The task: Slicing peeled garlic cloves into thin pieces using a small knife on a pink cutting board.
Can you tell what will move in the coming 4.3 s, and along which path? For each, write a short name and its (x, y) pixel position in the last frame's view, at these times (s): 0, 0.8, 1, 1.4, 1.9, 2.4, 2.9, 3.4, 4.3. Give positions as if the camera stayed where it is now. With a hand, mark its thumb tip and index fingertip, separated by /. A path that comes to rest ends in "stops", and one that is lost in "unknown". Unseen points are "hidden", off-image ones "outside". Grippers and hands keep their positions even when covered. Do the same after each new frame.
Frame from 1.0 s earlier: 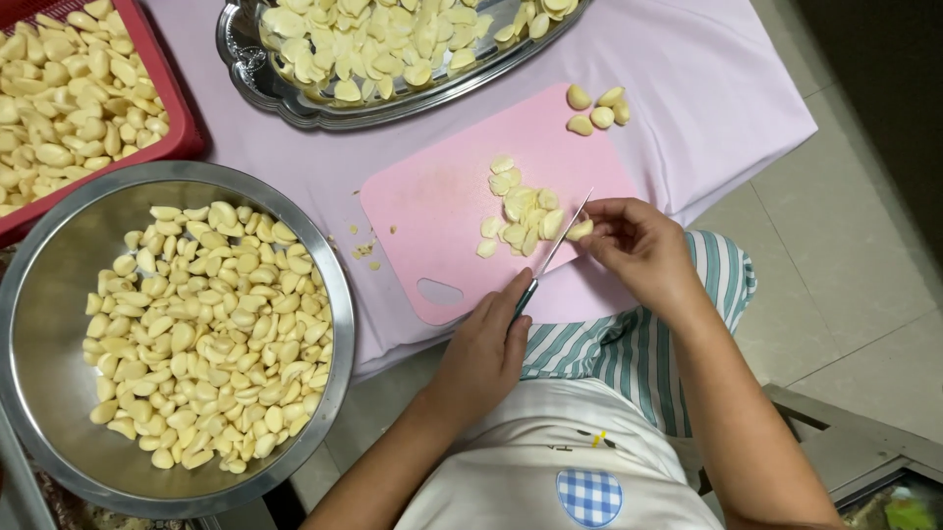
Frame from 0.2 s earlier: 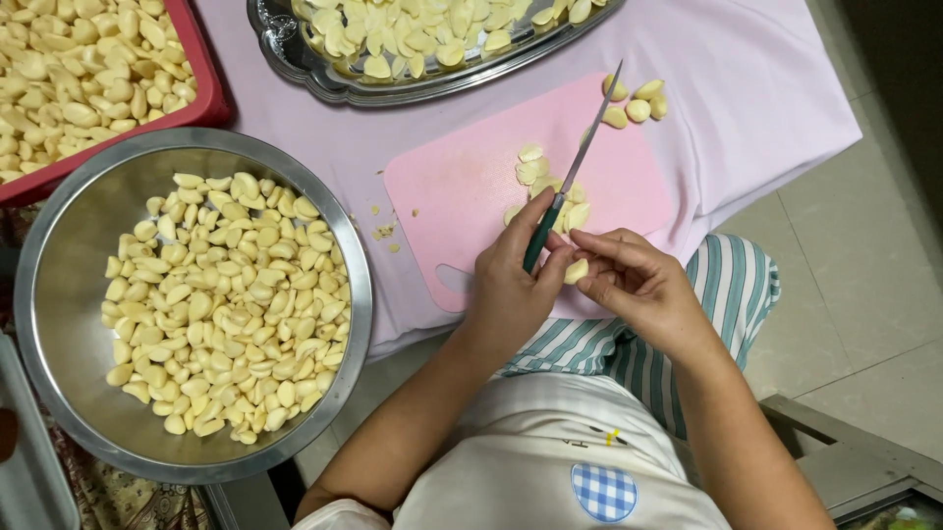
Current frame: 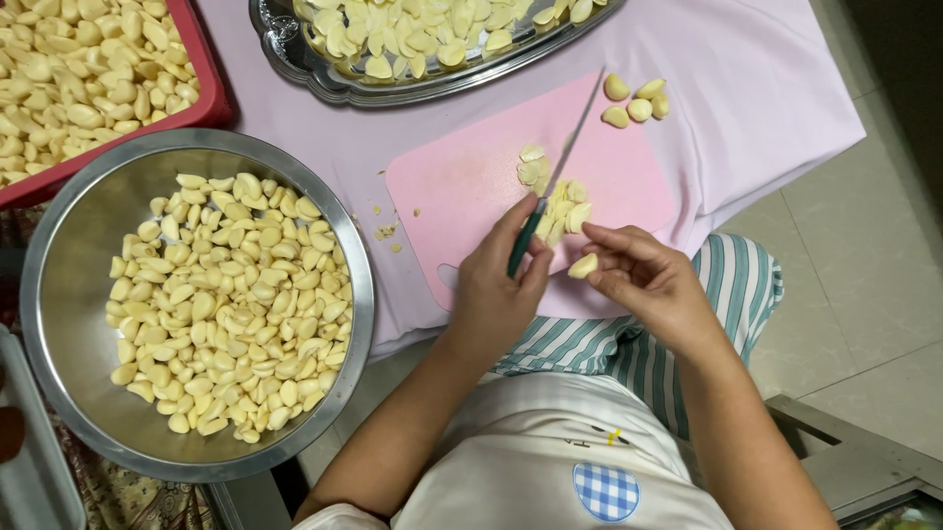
small knife with dark green handle: (556, 178) (573, 246) (572, 246) (579, 243) (579, 243) (585, 231) stops
peeled garlic clove: (584, 266) (612, 223) (606, 221) stops
left hand: (546, 251)/(530, 195) (536, 310)/(547, 268) (542, 304)/(550, 263) (542, 307)/(555, 264) (545, 307)/(558, 263) (557, 292)/(566, 251) (547, 300)/(559, 260) (549, 303)/(562, 262) (550, 306)/(566, 257)
right hand: (591, 281)/(589, 230) (617, 229)/(626, 210) (605, 227)/(616, 207) (604, 224)/(612, 210) stops

